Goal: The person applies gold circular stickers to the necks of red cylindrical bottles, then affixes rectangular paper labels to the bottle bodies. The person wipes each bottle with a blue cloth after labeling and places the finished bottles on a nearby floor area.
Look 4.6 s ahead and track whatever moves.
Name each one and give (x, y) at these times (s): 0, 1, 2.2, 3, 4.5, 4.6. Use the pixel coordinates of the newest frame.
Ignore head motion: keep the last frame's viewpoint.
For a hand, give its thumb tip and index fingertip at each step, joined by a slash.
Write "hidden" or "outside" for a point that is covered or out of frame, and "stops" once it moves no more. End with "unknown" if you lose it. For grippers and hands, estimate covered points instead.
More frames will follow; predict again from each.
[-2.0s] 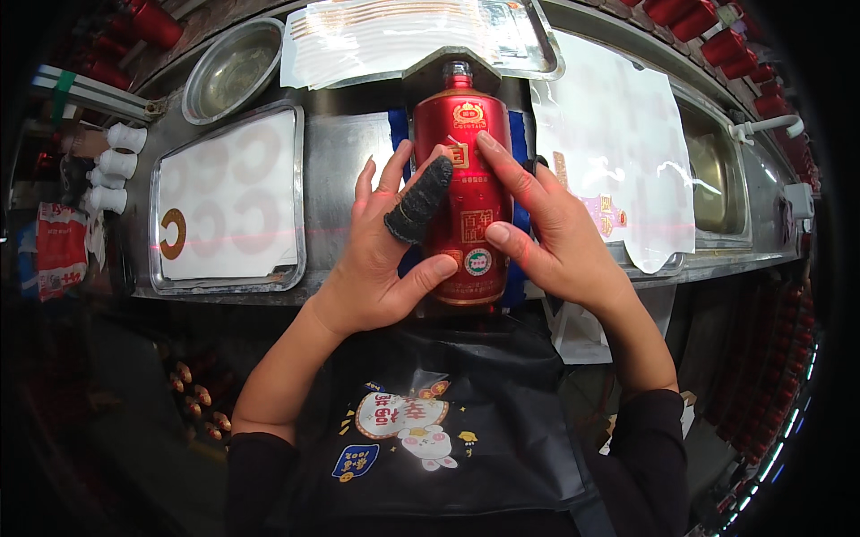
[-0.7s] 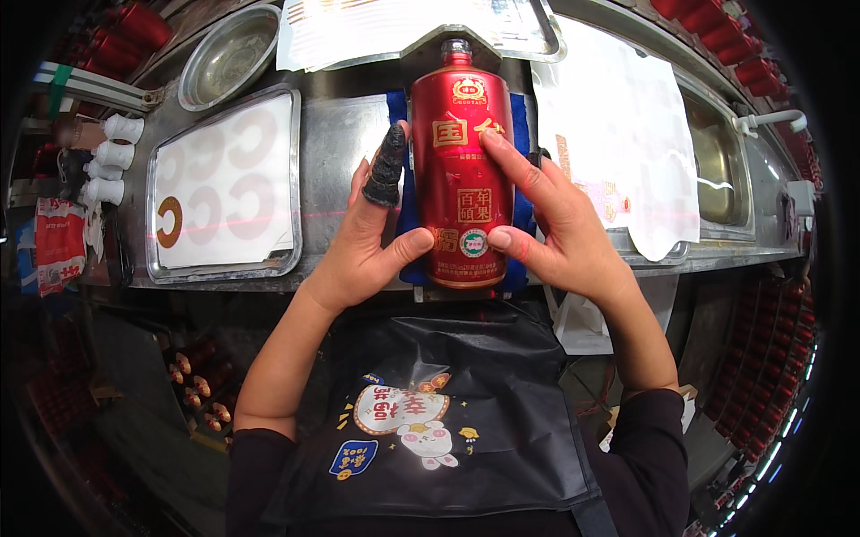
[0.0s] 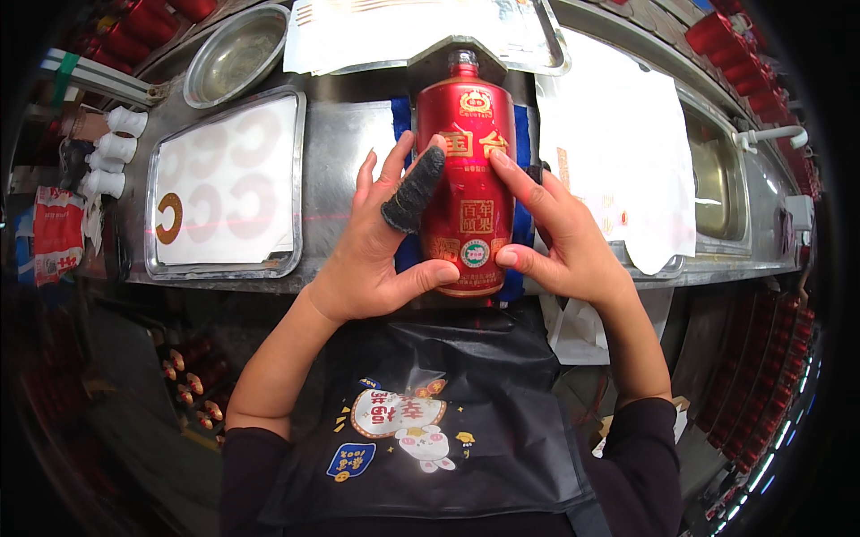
dark blue wiping pad: hidden hidden hidden (519, 258) (488, 118) (483, 138)
left hand: (457, 280)/(450, 164) (466, 261)/(426, 136) (470, 269)/(456, 152) (468, 274)/(412, 143) (416, 193)/(389, 133) (411, 201)/(382, 140)
right hand: (497, 262)/(492, 160) (492, 247)/(502, 134) (482, 256)/(483, 150) (523, 260)/(533, 222) (500, 136)/(503, 112) (492, 179)/(492, 159)

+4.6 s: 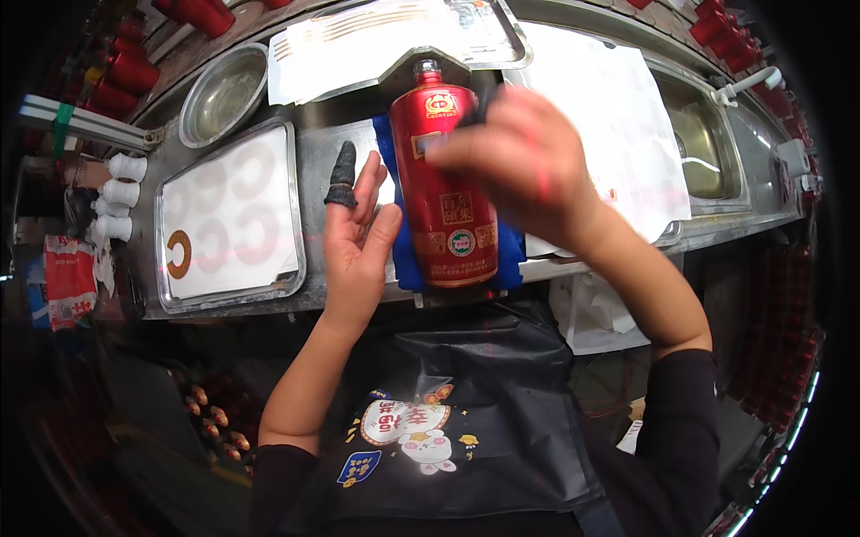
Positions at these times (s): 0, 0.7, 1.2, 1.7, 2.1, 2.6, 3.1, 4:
red bottle with gold label: (445, 181) (440, 182) (438, 180) (434, 179) (429, 175) (435, 178) (430, 184) (425, 182)
dark blue wiping pad: (450, 134) (512, 242) (532, 223) (525, 230) (470, 272) (480, 294) (463, 161) (505, 223)
left hand: (399, 206)/(367, 155) (441, 252)/(395, 188) (442, 275)/(393, 192) (479, 269)/(413, 183) (483, 262)/(424, 180) (477, 266)/(419, 178) (449, 279)/(385, 186) (440, 271)/(401, 203)
right hand: (467, 171)/(459, 151) (507, 238)/(517, 214) (517, 203)/(526, 187) (508, 226)/(513, 207) (483, 277)/(456, 260) (502, 284)/(472, 275) (473, 177)/(462, 156) (500, 212)/(512, 205)

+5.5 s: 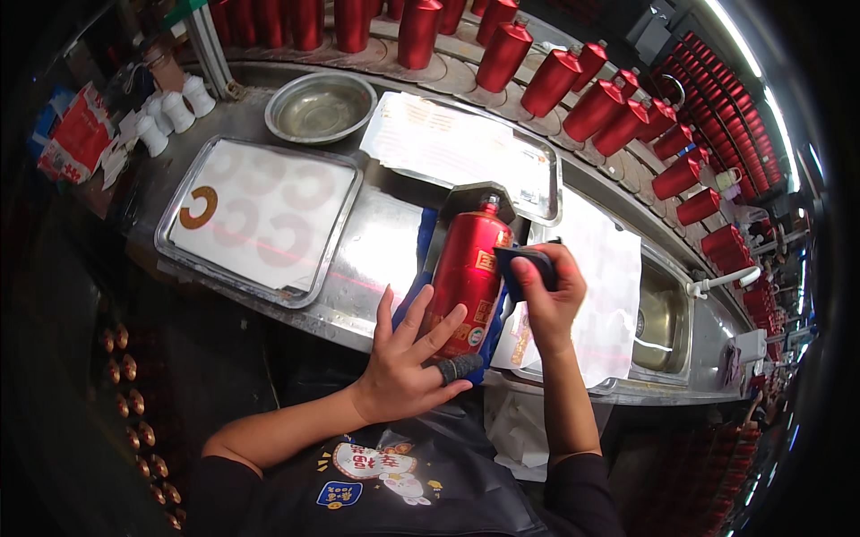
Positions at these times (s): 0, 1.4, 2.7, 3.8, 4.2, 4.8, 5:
red bottle with gold label: (469, 279) (271, 432) outside hidden hidden hidden hidden
dark blue wiping pad: (521, 270) hidden hidden (532, 280) (547, 255) (524, 240) (506, 230)
plain red bottle: hidden hidden hidden outside (331, 13) (324, 24) (307, 61)
left hand: (460, 387)/(458, 365) (215, 418)/(208, 413) outside (308, 23)/(291, 30) outside (281, 1)/(296, 5) (258, 41)/(281, 38)
right hand: (528, 250)/(536, 249) (394, 366)/(342, 331) (379, 282)/(382, 266) (518, 240)/(517, 218) (538, 230)/(539, 214) (515, 212)/(514, 193) (487, 200)/(486, 172)

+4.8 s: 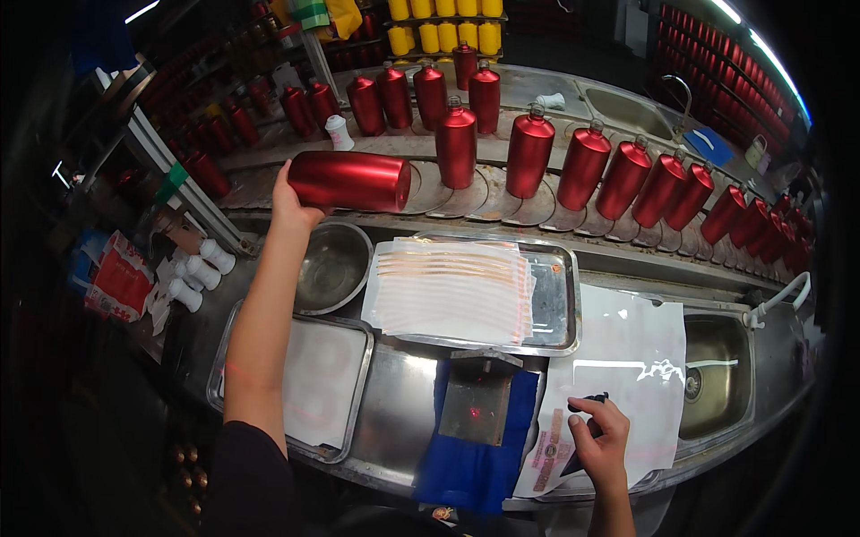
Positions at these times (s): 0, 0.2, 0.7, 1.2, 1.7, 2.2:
dark blue wiping pad: (578, 454) (556, 470) hidden hidden hidden hidden
plain red bottle: (348, 181) (339, 263) (391, 451) (426, 441) (438, 437) (441, 433)
gold C-shaped sticker: (249, 390) (249, 390) (249, 390) (234, 392) (282, 370) (270, 355)
left hand: (291, 157)/(310, 155) (277, 236)/(302, 226) (400, 421)/(397, 404) (292, 385)/(264, 366) (265, 373)/(244, 364) (255, 361)/(238, 356)
right hand: (574, 421)/(576, 403) (543, 437)/(544, 412) (425, 488)/(444, 428) (467, 486)/(491, 435) (482, 472)/(502, 424) (492, 472)/(502, 432)

